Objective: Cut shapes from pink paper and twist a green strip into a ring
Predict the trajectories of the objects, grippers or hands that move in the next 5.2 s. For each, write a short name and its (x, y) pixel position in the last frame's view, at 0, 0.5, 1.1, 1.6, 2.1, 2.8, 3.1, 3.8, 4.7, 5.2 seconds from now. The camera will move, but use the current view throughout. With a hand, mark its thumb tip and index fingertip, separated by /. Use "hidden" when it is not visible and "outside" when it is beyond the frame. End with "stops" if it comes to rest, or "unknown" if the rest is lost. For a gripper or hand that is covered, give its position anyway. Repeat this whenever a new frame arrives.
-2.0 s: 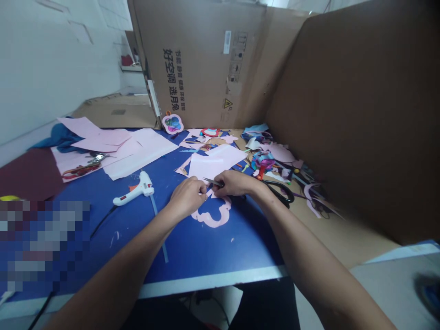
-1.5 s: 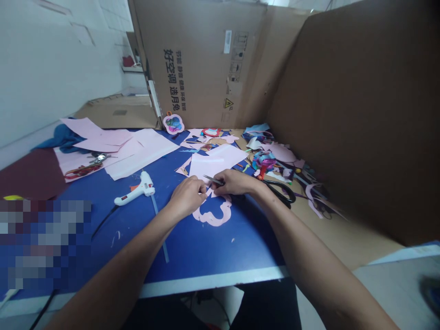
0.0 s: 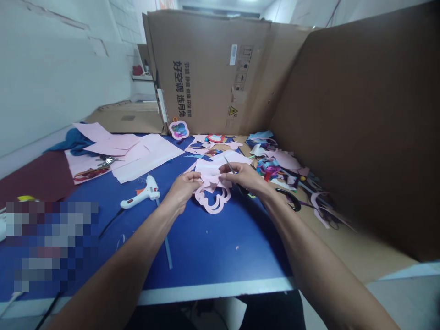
small scissors with green-trimmed handles: (234, 172) (233, 172) (249, 178) (252, 171) (249, 174) (240, 177) (244, 181) (243, 173) (234, 173) (232, 174)
folded pink paper with flower cutout: (210, 182) (213, 184) (219, 179) (222, 172) (222, 172) (214, 180) (216, 176) (221, 192) (223, 197) (224, 197)
left hand: (205, 184)/(205, 178) (203, 182)/(203, 177) (197, 181)/(199, 176) (201, 184)/(203, 179) (207, 177)/(202, 169) (205, 174)/(204, 171) (205, 176)/(207, 172) (201, 187)/(204, 179) (201, 189)/(207, 188) (201, 189)/(207, 188)
right hand: (221, 177)/(221, 172) (220, 176)/(224, 178) (233, 166)/(237, 166) (237, 159)/(241, 160) (234, 159)/(237, 160) (223, 166)/(226, 168) (226, 163)/(229, 164) (229, 173)/(231, 175) (228, 179)/(233, 177) (229, 179)/(233, 181)

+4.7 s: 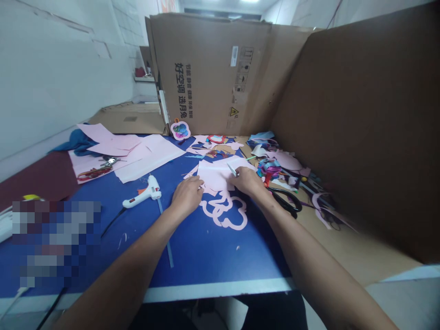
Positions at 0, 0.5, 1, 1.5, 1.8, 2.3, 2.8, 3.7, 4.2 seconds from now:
small scissors with green-trimmed handles: (235, 173) (233, 174) (234, 174) (232, 174) (253, 165) (228, 171) (226, 178) (233, 177) (246, 171)
folded pink paper with flower cutout: (224, 197) (224, 197) (225, 199) (225, 201) (230, 212) stops
small pink paper sheet: (224, 166) (224, 166) (224, 166) (221, 170) (232, 166) (233, 166) (233, 166) (231, 166) (231, 155)
pink paper offcut with a large hole: (192, 171) (192, 171) (192, 171) (192, 171) (203, 173) (204, 173) (206, 177) (206, 188) (205, 190)
left hand: (202, 189)/(207, 188) (202, 189)/(208, 188) (202, 189)/(207, 187) (202, 188)/(208, 184) (192, 182)/(196, 176) (195, 186)/(198, 188) (195, 181)/(199, 183) (185, 185)/(189, 186) (183, 183)/(186, 186)
right hand: (229, 179)/(234, 177) (230, 179)/(234, 181) (231, 180)/(234, 181) (227, 180)/(229, 170) (247, 165)/(247, 162) (223, 176)/(221, 174) (225, 185)/(219, 182) (228, 181)/(231, 173) (246, 163)/(245, 165)

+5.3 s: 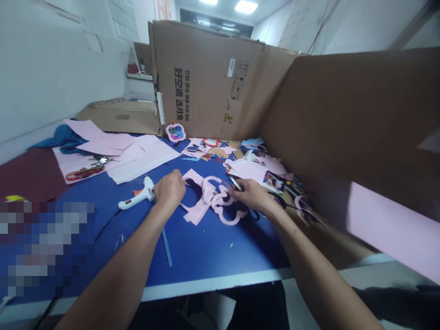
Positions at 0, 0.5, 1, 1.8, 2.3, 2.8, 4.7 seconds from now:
small scissors with green-trimmed handles: (241, 190) (258, 179) (257, 179) (307, 201) (276, 188) (240, 182) hidden
pink flower-shaped paper ring: (223, 201) (243, 187) (233, 197) (219, 188) hidden hidden hidden
folded pink paper with flower cutout: (227, 204) (241, 169) (236, 169) (236, 169) hidden hidden hidden
pink paper offcut with a large hole: (195, 194) (181, 171) (168, 167) (163, 169) stops
large pink sheet with traced outlines: (395, 229) (395, 229) (395, 229) (278, 203) (239, 170) (214, 173) (206, 167)
left hand: (180, 178)/(181, 179) (169, 168)/(163, 160) (164, 162)/(144, 145) (216, 205)/(223, 202) (210, 172)/(214, 169) (207, 177)/(207, 176) (195, 171)/(197, 162)
right hand: (230, 191)/(234, 195) (248, 177)/(248, 172) (250, 182)/(248, 181) (284, 196)/(290, 196) (251, 170)/(256, 170) (225, 169)/(229, 172) (218, 180)/(211, 183)

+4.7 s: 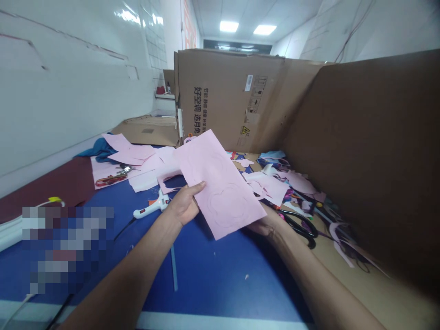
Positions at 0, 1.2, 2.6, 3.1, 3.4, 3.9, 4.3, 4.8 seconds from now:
large pink sheet with traced outlines: (219, 183) (214, 181) (225, 195) (230, 203) (227, 202) (234, 218) (229, 206) (231, 206)
left hand: (209, 184)/(211, 174) (205, 181)/(207, 173) (220, 194)/(220, 187) (225, 202)/(224, 196) (223, 200)/(222, 195) (230, 213)/(231, 201) (225, 205)/(226, 199) (219, 191)/(219, 192)
right hand: (233, 196)/(225, 198) (236, 209)/(230, 196) (238, 189)/(243, 194) (249, 182)/(252, 187) (243, 189)/(249, 195) (257, 178)/(265, 188) (250, 181)/(255, 191) (240, 191)/(247, 198)

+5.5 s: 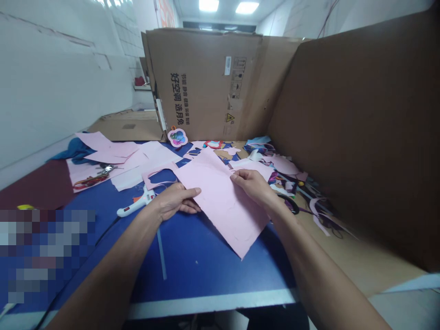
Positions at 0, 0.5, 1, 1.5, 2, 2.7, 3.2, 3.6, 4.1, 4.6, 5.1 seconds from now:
large pink sheet with traced outlines: (223, 199) (219, 188) (170, 180) (193, 201) (195, 198) (205, 184) (206, 186) (206, 185) (206, 185) (207, 185) (205, 188)
left hand: (204, 192)/(204, 195) (196, 178)/(196, 179) (158, 165)/(159, 159) (187, 182)/(190, 179) (194, 179)/(196, 178) (188, 188)/(194, 185) (199, 218)/(200, 206) (198, 219)/(199, 206) (198, 218)/(200, 206) (198, 217)/(201, 207) (202, 225)/(206, 209)
right hand: (230, 176)/(235, 184) (231, 174)/(234, 180) (222, 189)/(215, 179) (242, 185)/(235, 174) (228, 192)/(214, 184) (223, 186)/(217, 180) (210, 213)/(206, 196) (206, 219)/(209, 199) (228, 209)/(231, 194) (235, 204)/(238, 192) (209, 220)/(211, 202)

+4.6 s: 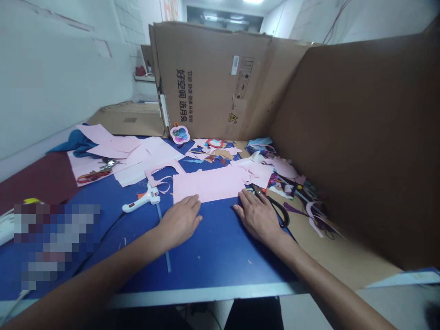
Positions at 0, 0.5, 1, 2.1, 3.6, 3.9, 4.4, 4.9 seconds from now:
left hand: (200, 215)/(202, 205) (204, 223)/(207, 208) (210, 227)/(212, 214) (215, 225)/(213, 212) (207, 222)/(211, 210) (207, 221)/(209, 212) (191, 222)/(194, 213) (181, 220)/(184, 219)
right hand: (235, 204)/(238, 193) (210, 218)/(212, 201) (228, 211)/(231, 197) (220, 214)/(219, 200) (213, 218)/(209, 202) (230, 209)/(233, 195) (232, 208)/(236, 196) (245, 193)/(244, 190)

